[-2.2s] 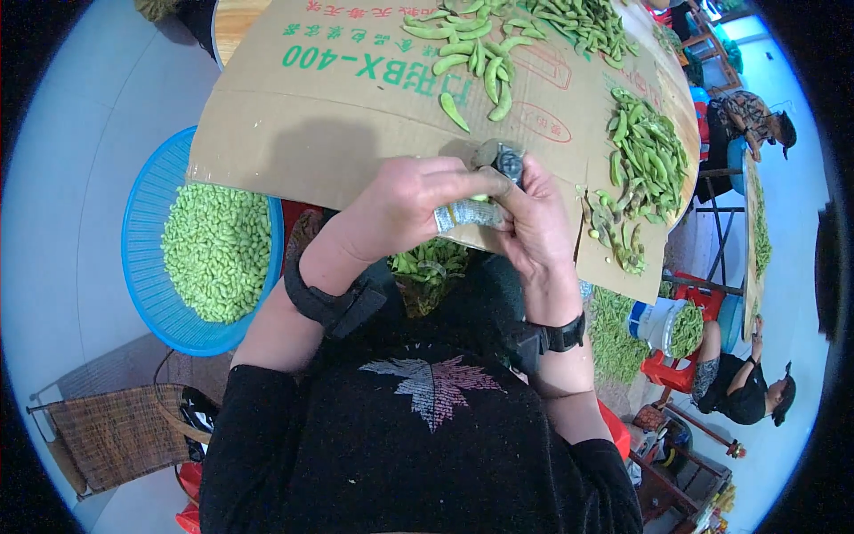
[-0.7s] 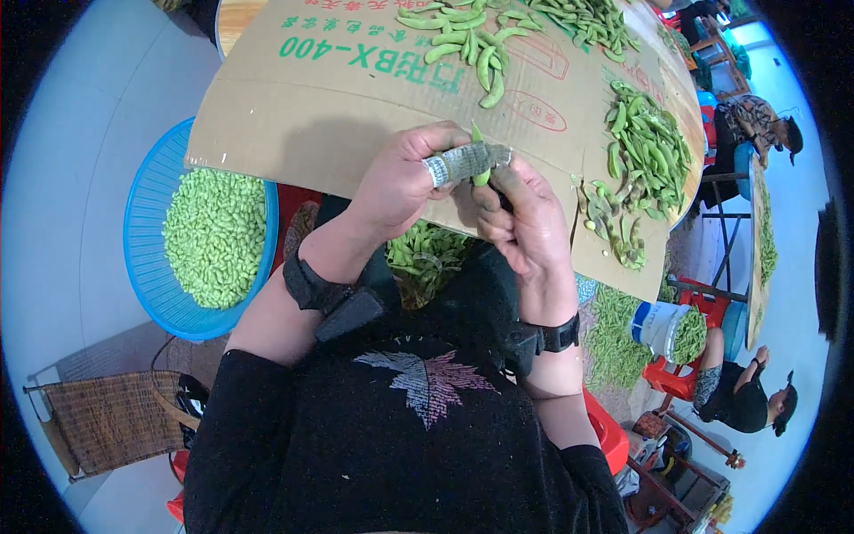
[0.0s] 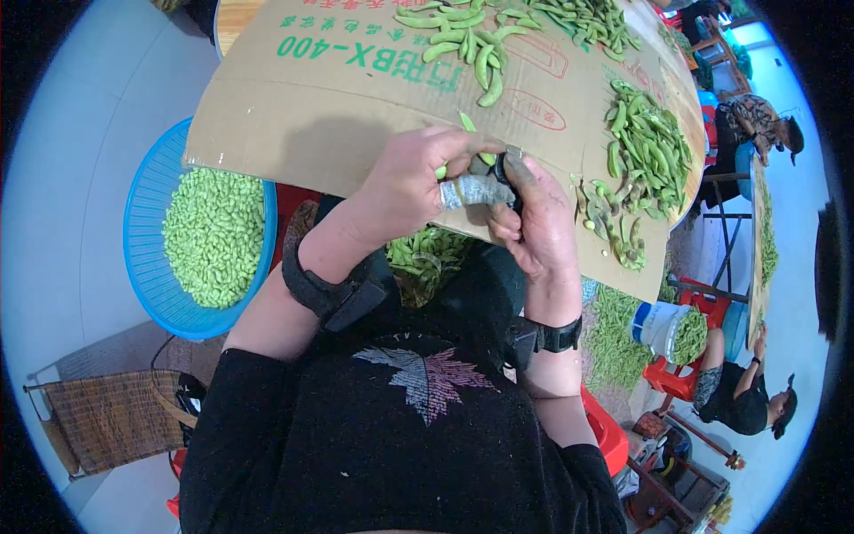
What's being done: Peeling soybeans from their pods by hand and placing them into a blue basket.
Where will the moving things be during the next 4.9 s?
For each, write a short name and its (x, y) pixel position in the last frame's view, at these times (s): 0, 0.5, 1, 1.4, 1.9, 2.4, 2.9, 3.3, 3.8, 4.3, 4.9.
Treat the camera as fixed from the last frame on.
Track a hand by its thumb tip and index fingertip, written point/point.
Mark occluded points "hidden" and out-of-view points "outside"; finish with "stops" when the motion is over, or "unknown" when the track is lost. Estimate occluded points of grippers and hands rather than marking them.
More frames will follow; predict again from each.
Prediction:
small black peeling knife: (507, 180) (490, 179) (482, 181) (503, 171) (509, 168) (506, 185) (514, 167) (504, 167) (504, 96) (530, 184) (500, 187)
green soybean pod: (478, 142) (474, 145) (458, 166) (471, 169) (488, 156) (482, 165) (488, 166) (469, 190) stops
green soybean pod: (494, 89) (494, 89) (494, 89) (494, 89) (494, 89) (494, 89) (494, 89) (494, 89) (498, 87) (506, 166) (479, 157)
handful of shelled soybeans: (442, 171) (440, 160) (439, 149) (438, 140) (440, 141) (443, 142) (445, 143) (445, 153) (445, 166) (445, 179) (451, 154)
left hand: (479, 170)/(494, 146) (472, 134)/(488, 126) (455, 140)/(471, 133) (468, 147)/(476, 131) (469, 148)/(477, 133) (464, 147)/(481, 140) (478, 156)/(484, 131) (454, 132)/(468, 114) (458, 140)/(476, 129) (478, 146)/(500, 137) (471, 139)/(485, 126)
right hand: (513, 155)/(492, 169) (493, 161)/(476, 175) (488, 155)/(472, 162) (489, 164)/(491, 170) (499, 162)/(508, 162) (498, 169)/(482, 175) (502, 161)/(493, 160) (485, 165)/(475, 164) (498, 105)/(523, 108) (522, 165)/(503, 164) (502, 164)/(478, 167)

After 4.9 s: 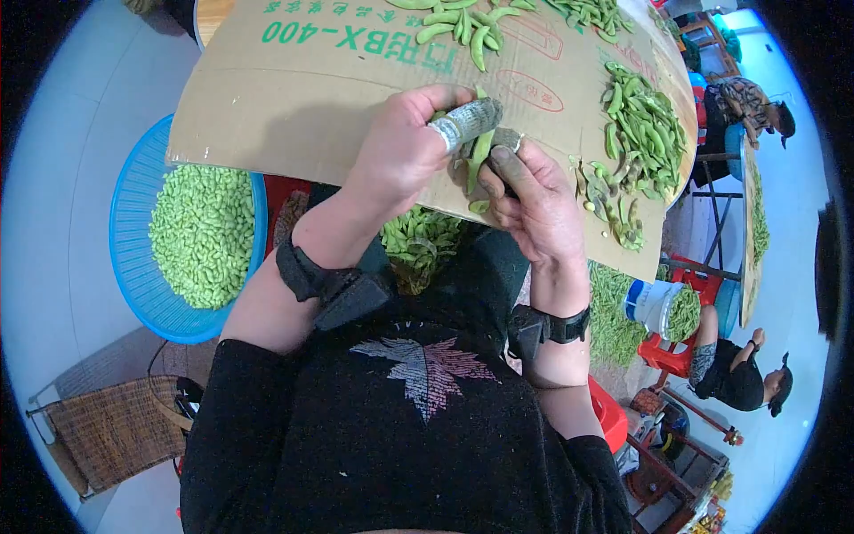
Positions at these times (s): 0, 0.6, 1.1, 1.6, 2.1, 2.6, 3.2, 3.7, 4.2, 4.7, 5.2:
small black peeling knife: (503, 171) (526, 129) (546, 107) (525, 128) (515, 61) (496, 144) (494, 128) (500, 121) (528, 100) (541, 113) (518, 133)
green soybean pod: (482, 142) (485, 110) (506, 112) (499, 259) hidden hidden hidden hidden hidden hidden hidden
green soybean pod: (478, 48) (478, 48) (478, 48) (478, 48) (482, 47) (461, 94) (458, 96) (471, 100) (485, 113) (486, 119) (486, 125)
handful of shelled soybeans: (450, 138) (455, 113) (473, 120) (409, 91) (428, 97) hidden hidden hidden (445, 112) (449, 121) (446, 113)
left hand: (472, 123)/(486, 110) (489, 113)/(493, 110) (496, 120)/(513, 81) (423, 70)/(434, 59) (432, 70)/(450, 64) (452, 90)/(459, 77) (475, 106)/(474, 106) (470, 96)/(486, 87) (478, 121)/(472, 64) (478, 136)/(472, 106) (459, 145)/(478, 126)
right hand: (504, 148)/(480, 151) (510, 120)/(503, 135) (525, 104)/(523, 92) (510, 119)/(501, 107) (497, 65)/(502, 65) (501, 119)/(480, 134) (482, 128)/(475, 140) (499, 106)/(492, 119) (503, 98)/(501, 81) (511, 111)/(515, 100) (509, 132)/(513, 121)

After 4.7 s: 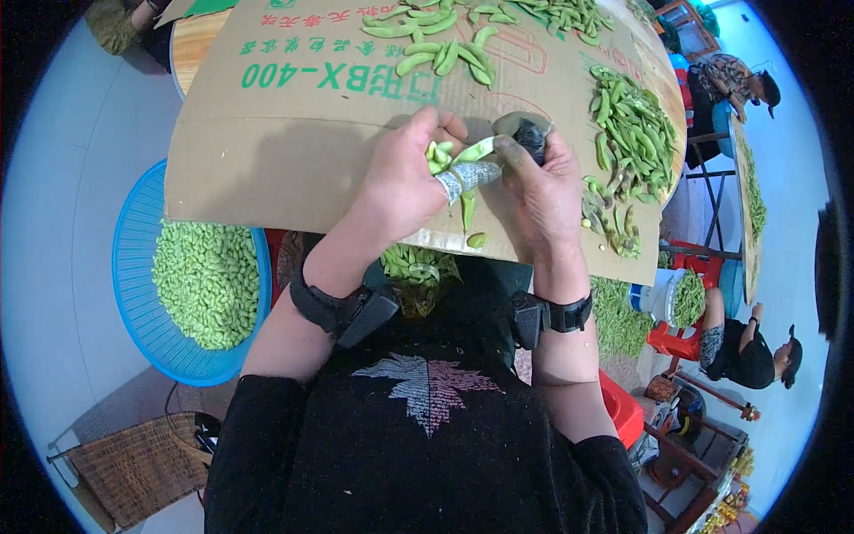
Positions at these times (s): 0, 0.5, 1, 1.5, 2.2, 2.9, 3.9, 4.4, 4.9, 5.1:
small black peeling knife: (530, 139) (509, 160) (546, 132) (521, 144) (568, 6) (509, 45) (520, 195) (513, 231) (496, 223) (495, 225)
green soybean pod: (475, 150) (476, 155) (477, 161) (342, 173) (342, 173) (342, 173) hidden hidden hidden hidden
bunch of green soybean pods: hidden hidden hidden outside outside (459, 88) (436, 93) stops
left hand: (469, 168)/(461, 138) (450, 177)/(468, 156) (447, 153)/(468, 129) (158, 223)/(155, 214) outside (458, 77)/(466, 32) (463, 199)/(487, 175) (478, 177)/(492, 161) (466, 199)/(483, 182) (462, 192)/(484, 184)
right hand: (500, 140)/(502, 127) (499, 160)/(503, 148) (519, 132)/(521, 121) (502, 153)/(501, 150) (563, 2)/(574, 10) (495, 36)/(497, 42) (506, 197)/(500, 192) (515, 210)/(495, 218) (490, 216)/(475, 221) (487, 217)/(473, 215)

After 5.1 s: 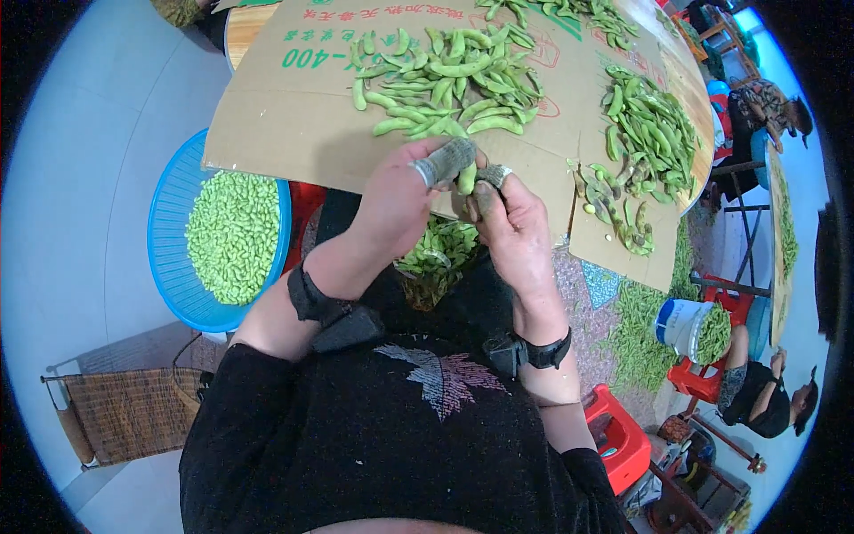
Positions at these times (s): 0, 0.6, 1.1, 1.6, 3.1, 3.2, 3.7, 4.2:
small black peeling knife: (488, 195) (497, 175) (514, 161) (527, 167) (509, 208) (481, 178) (519, 160) (489, 201)
green soybean pod: (467, 174) (462, 154) (470, 168) (475, 178) (485, 259) (454, 275) hidden hidden
green soybean pod: hidden hidden hidden hidden (454, 136) (454, 136) (487, 136) (466, 161)
left hand: (452, 157)/(474, 150) (457, 167)/(469, 151) (470, 185)/(483, 132) (472, 192)/(496, 143) (338, 204)/(355, 199) (276, 203)/(284, 200) (395, 201)/(409, 181) (453, 168)/(466, 143)
right hand: (479, 186)/(467, 184) (487, 171)/(477, 171) (493, 154)/(497, 138) (504, 163)/(510, 150) (486, 199)/(491, 186) (458, 176)/(479, 173) (499, 153)/(500, 158) (493, 177)/(475, 193)

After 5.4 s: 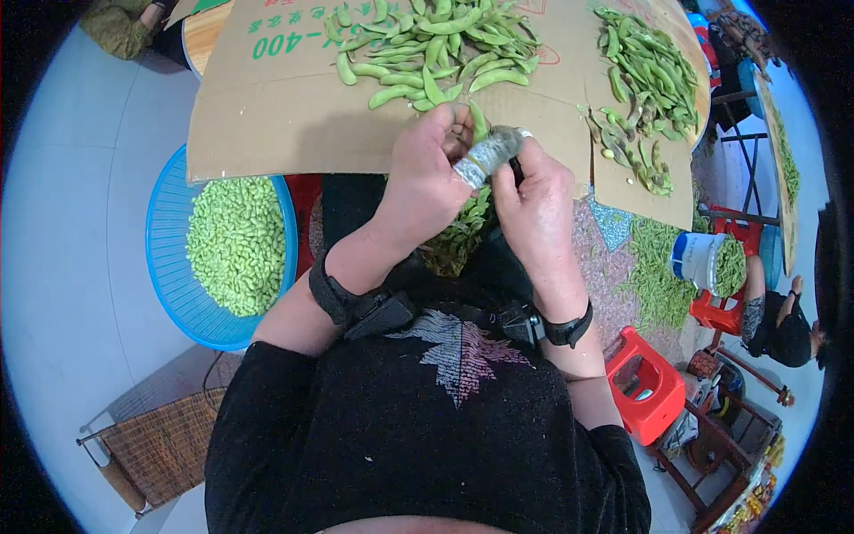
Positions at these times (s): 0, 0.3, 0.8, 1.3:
small black peeling knife: (514, 171) (539, 157) (502, 113) (494, 169)
green soybean pod: (479, 128) (482, 152) hidden hidden
green soybean pod: (434, 88) (434, 88) (467, 81) (457, 125)
left hand: (486, 154)/(485, 135) (445, 168)/(467, 153) (444, 140)/(450, 107) (454, 143)/(448, 118)
right hand: (505, 161)/(505, 155) (516, 168)/(509, 161) (473, 113)/(483, 116) (493, 145)/(473, 167)

